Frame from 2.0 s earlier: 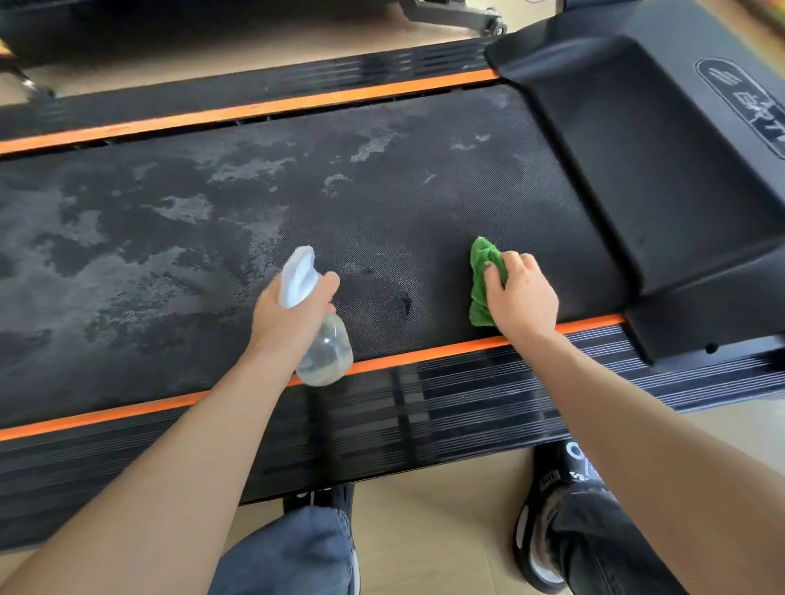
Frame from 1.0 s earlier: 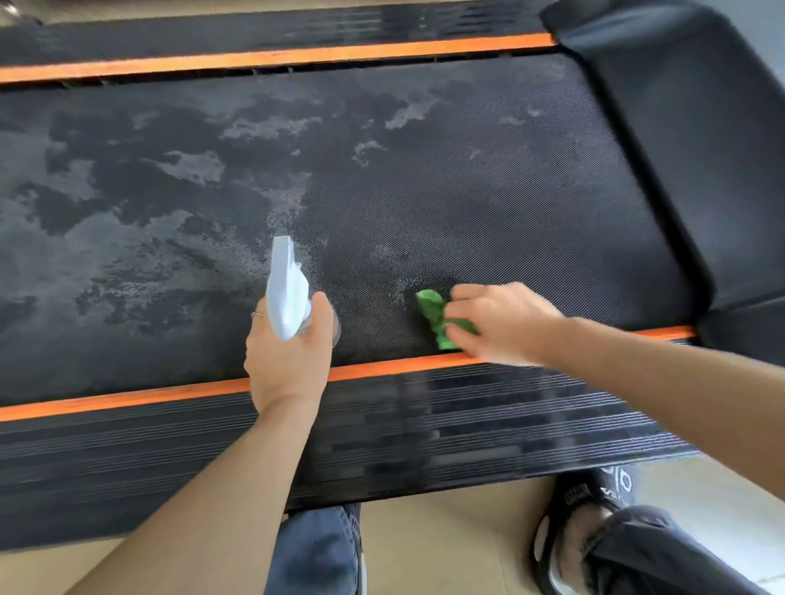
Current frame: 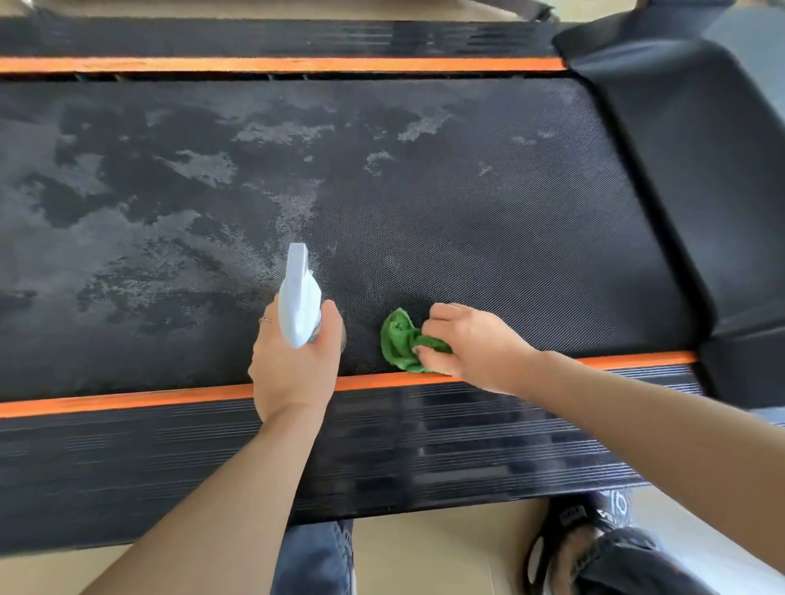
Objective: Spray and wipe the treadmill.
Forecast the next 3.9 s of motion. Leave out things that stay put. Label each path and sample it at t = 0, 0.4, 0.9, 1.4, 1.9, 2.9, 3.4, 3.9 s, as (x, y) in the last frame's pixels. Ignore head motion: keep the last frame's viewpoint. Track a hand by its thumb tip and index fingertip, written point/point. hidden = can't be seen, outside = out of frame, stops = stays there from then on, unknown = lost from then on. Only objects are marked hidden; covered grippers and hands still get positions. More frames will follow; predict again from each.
green cleaning cloth: (407, 341) (434, 251) (385, 350) (421, 353) (516, 342) (413, 354) (412, 343) (427, 212)
right hand: (417, 349)/(439, 350) (419, 249)/(430, 258) (387, 354)/(407, 364) (398, 348)/(411, 358) (505, 328)/(520, 351) (375, 343)/(398, 367) (359, 334)/(382, 351) (420, 216)/(428, 183)

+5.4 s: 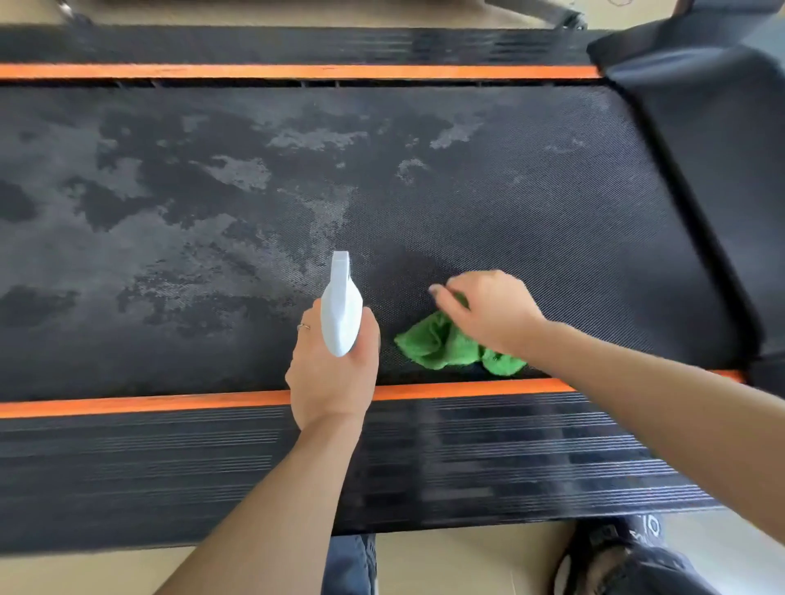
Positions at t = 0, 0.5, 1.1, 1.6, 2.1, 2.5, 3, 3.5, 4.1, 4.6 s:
clear spray bottle with white trigger: (343, 318) (341, 315) (343, 315) (277, 341) (211, 426) (262, 394) (268, 383) (203, 394) (275, 399) (275, 367)
green cleaning cloth: (454, 340) (441, 355) (418, 317) (433, 357) (459, 344) (475, 338) stops
left hand: (356, 306)/(334, 306) (356, 306)/(332, 307) (358, 306)/(333, 305) (294, 327)/(287, 269) (242, 355)/(249, 368) (281, 328)/(283, 341) (270, 322)/(275, 336) (194, 334)/(199, 349) (300, 338)/(295, 356) (286, 300)/(279, 314)
right hand: (435, 281)/(462, 305) (400, 341)/(410, 360) (386, 293)/(388, 310) (386, 359)/(395, 369) (462, 336)/(470, 338) (473, 324)/(485, 324) stops

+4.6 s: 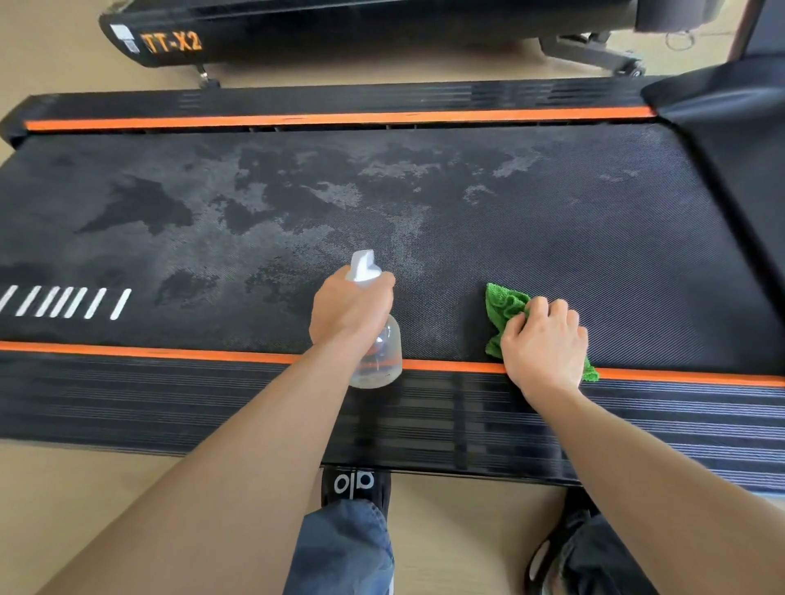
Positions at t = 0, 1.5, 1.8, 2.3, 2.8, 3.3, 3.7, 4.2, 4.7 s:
clear spray bottle with white trigger: (372, 325) (337, 298) (302, 314) (309, 306) stops
green cleaning cloth: (527, 329) (526, 327) (521, 327) (401, 323) (393, 326) (369, 330) (377, 333) (473, 335) (369, 297)
left hand: (385, 275)/(378, 286) (356, 269)/(347, 279) (320, 314)/(301, 302) (324, 310)/(301, 308) (322, 310)/(303, 311) (323, 310)/(300, 309) (321, 311)/(297, 304) (325, 309)/(302, 307) (323, 310)/(302, 309)
right hand: (525, 316)/(535, 319) (522, 316)/(529, 320) (512, 306)/(512, 307) (362, 315)/(360, 307) (372, 326)/(384, 325) (366, 311)/(365, 316) (376, 342)/(389, 358) (474, 339)/(484, 352) (360, 316)/(363, 302)

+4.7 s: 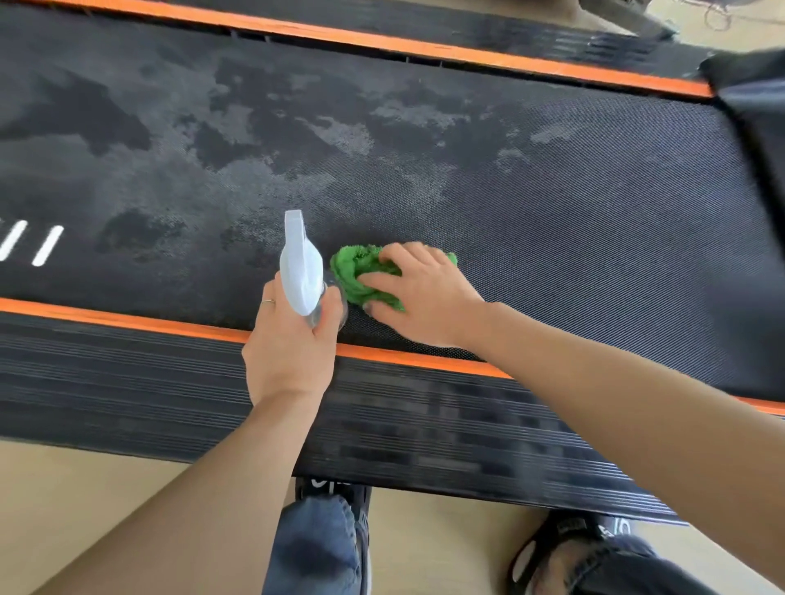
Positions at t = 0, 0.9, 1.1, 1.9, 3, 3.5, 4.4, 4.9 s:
green cleaning cloth: (380, 274) (498, 320) (432, 252) (499, 222) (426, 315) (401, 293) (400, 295) (409, 310)
right hand: (369, 297)/(371, 278) (488, 302)/(501, 302) (430, 220)/(440, 230) (489, 190)/(499, 201) (394, 317)/(412, 332) (373, 283)/(389, 306) (376, 283)/(394, 293) (387, 303)/(406, 321)

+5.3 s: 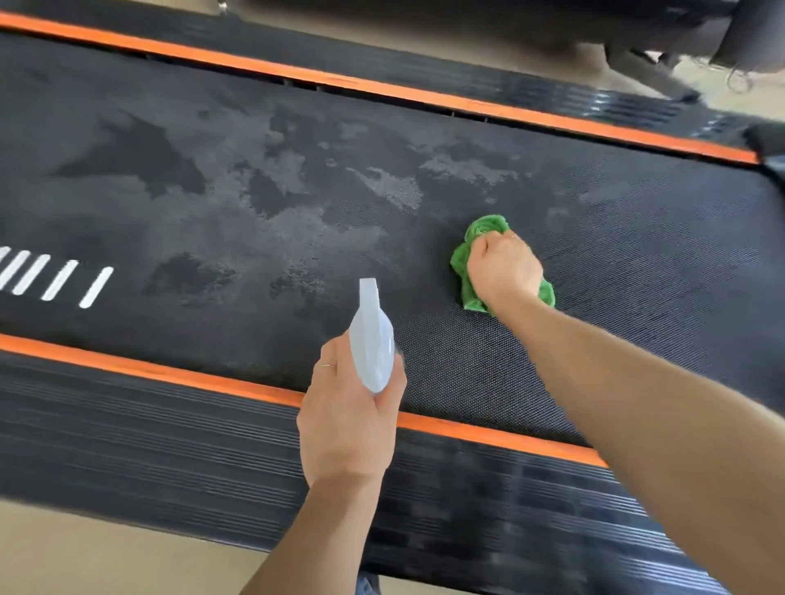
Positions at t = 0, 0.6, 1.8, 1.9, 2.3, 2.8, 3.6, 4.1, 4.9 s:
clear spray bottle with white trigger: (373, 346) (372, 344) (368, 349) (362, 353) (148, 266) (181, 326) (164, 420) (136, 496) (220, 513)
green cleaning cloth: (493, 266) (458, 372) (419, 268) (422, 313) (441, 314) (357, 361) (423, 378) (364, 366) (541, 395)
left hand: (390, 353)/(356, 338) (390, 355)/(359, 332) (390, 355)/(361, 345) (385, 355)/(356, 342) (172, 267)/(178, 254) (193, 324)/(189, 322) (214, 348)/(215, 377) (230, 404)/(235, 345) (300, 442)/(277, 472)
right hand: (488, 236)/(486, 258) (436, 355)/(452, 370) (398, 247)/(410, 271) (396, 292)/(413, 314) (418, 282)/(433, 303) (329, 366)/(354, 381) (409, 384)/(434, 397) (340, 369)/(367, 387) (518, 367)/(521, 389)

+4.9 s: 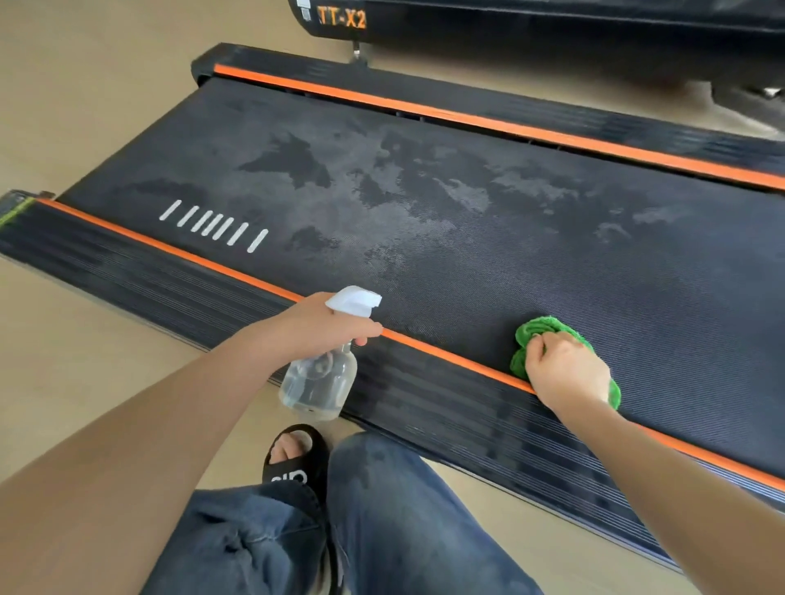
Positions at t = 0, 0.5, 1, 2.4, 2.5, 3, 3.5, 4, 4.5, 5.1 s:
clear spray bottle with white trigger: (329, 355) (344, 358) (328, 355) (326, 327) (337, 320) (357, 297) (372, 306) (362, 271) (341, 236) (343, 250)
green cleaning cloth: (559, 361) (535, 355) (535, 353) (534, 354) (534, 354) (534, 354) (535, 355) (530, 350) (522, 344) (522, 343)
left hand: (378, 327)/(361, 343) (394, 336)/(374, 347) (383, 326)/(373, 343) (359, 291)/(340, 306) (369, 282)/(353, 296) (386, 260)/(378, 272) (402, 263)/(390, 273) (391, 234)/(386, 238) (370, 207)/(366, 208) (376, 218)/(374, 216)
right hand: (542, 334)/(545, 356) (514, 330)/(515, 352) (513, 331)/(514, 354) (512, 330)/(515, 353) (512, 329)/(516, 353) (511, 329)/(515, 353) (512, 329)/(512, 351) (513, 330)/(517, 352) (511, 332)/(516, 351) (509, 335)/(512, 354)

